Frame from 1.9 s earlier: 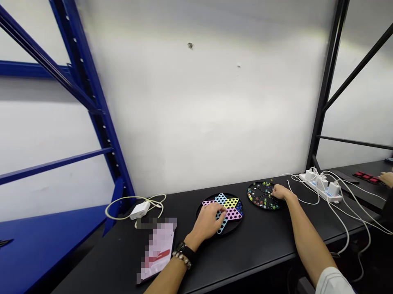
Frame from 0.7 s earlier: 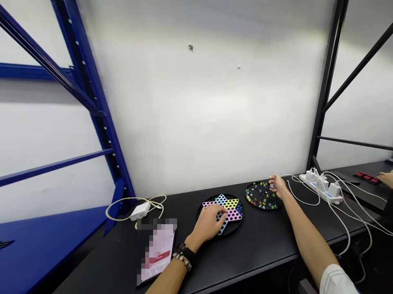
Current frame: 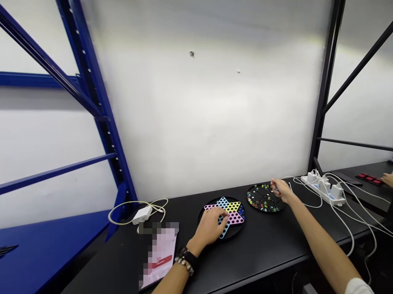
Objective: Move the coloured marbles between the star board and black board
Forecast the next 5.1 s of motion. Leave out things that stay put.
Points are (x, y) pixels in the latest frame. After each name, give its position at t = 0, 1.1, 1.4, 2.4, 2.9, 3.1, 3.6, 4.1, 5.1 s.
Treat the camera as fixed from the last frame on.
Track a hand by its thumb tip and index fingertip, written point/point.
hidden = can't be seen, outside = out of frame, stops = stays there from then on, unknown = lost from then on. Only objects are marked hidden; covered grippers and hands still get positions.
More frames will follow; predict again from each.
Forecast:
handful of light blue marbles: (274, 188) hidden hidden hidden hidden hidden (232, 231) stops
left hand: (227, 217)/(228, 218) (227, 217)/(228, 219) (227, 217)/(228, 219) (220, 210)/(224, 211) (219, 209)/(223, 211) (219, 209)/(223, 211) (220, 209)/(224, 211) (222, 209)/(224, 213) (224, 210)/(226, 213)
right hand: (272, 178)/(272, 184) (278, 192)/(280, 196) (251, 194)/(251, 194) (223, 208)/(232, 217) (219, 231)/(222, 231) (221, 234)/(222, 232) (244, 207)/(242, 202) (266, 188)/(265, 188) unknown

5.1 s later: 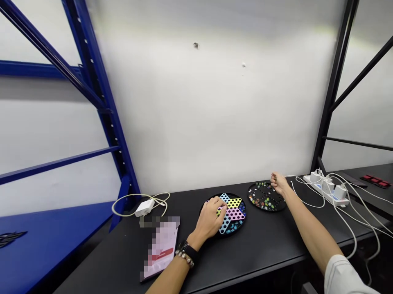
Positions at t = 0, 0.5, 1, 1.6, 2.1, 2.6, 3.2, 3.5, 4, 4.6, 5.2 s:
handful of yellow marbles: hidden hidden hidden (273, 188) (273, 188) (272, 188) (264, 186) (261, 185) (255, 184) hidden hidden

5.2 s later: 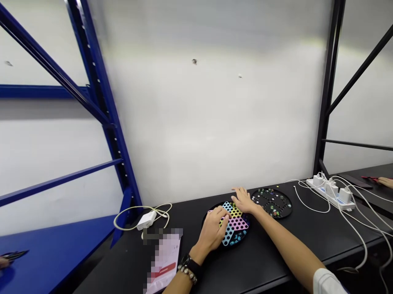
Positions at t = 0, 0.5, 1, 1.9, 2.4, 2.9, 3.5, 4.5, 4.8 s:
right hand: (234, 196)/(233, 191) (254, 211)/(255, 208) (253, 201)/(262, 212) (269, 195)/(276, 200) (270, 202)/(275, 205) (277, 185)/(275, 188) (268, 194)/(266, 189) (273, 192)/(272, 191) (265, 194)/(265, 192)

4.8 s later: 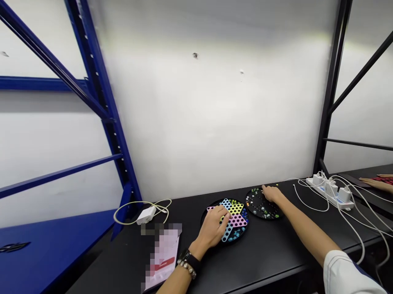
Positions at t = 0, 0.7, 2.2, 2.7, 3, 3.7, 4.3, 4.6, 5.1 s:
left hand: (229, 213)/(230, 221) (229, 213)/(230, 222) (225, 211)/(230, 221) (223, 209)/(225, 211) (225, 211)/(227, 208) (201, 199)/(204, 197) (203, 199)/(205, 198) (204, 200)/(207, 198) (206, 201)/(209, 199)
right hand: (264, 192)/(264, 191) (245, 198)/(248, 201) (247, 207)/(247, 207) (242, 191)/(245, 194) (220, 209)/(226, 210) (203, 208)/(207, 218) unknown

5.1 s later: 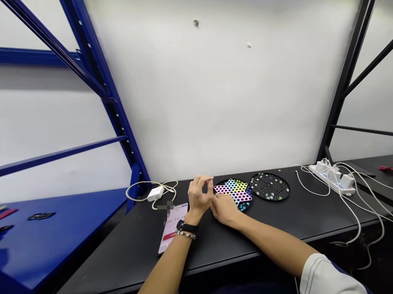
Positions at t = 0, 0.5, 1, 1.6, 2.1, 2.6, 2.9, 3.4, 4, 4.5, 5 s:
left hand: (210, 180)/(213, 180) (190, 200)/(192, 201) (190, 203)/(193, 205) (221, 207)/(221, 207) (219, 184)/(220, 185) (220, 197)/(224, 196) (221, 197)/(226, 198) (226, 195)/(229, 196) (225, 196)/(228, 196) (224, 192)/(229, 190) (226, 192)/(229, 193)
right hand: (210, 203)/(211, 203) (225, 208)/(226, 208) (231, 222)/(229, 225) (246, 219)/(243, 221) (217, 210)/(218, 211) (261, 183)/(260, 184) (279, 197)/(275, 196) (278, 197)/(274, 196) (275, 196)/(272, 195) (273, 188)/(268, 190) (264, 194)/(267, 193)

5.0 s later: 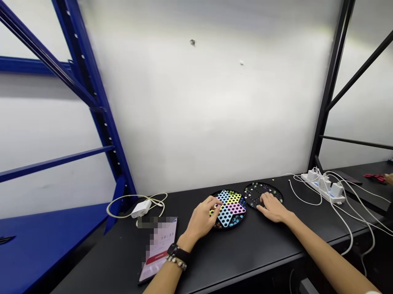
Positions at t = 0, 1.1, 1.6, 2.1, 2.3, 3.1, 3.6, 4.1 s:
right hand: (259, 206)/(262, 205) (255, 207)/(258, 211) (259, 194)/(268, 206) (263, 176)/(264, 179) (251, 183)/(250, 187) (248, 187)/(248, 191) (259, 182)/(259, 185) (274, 171)/(272, 177)

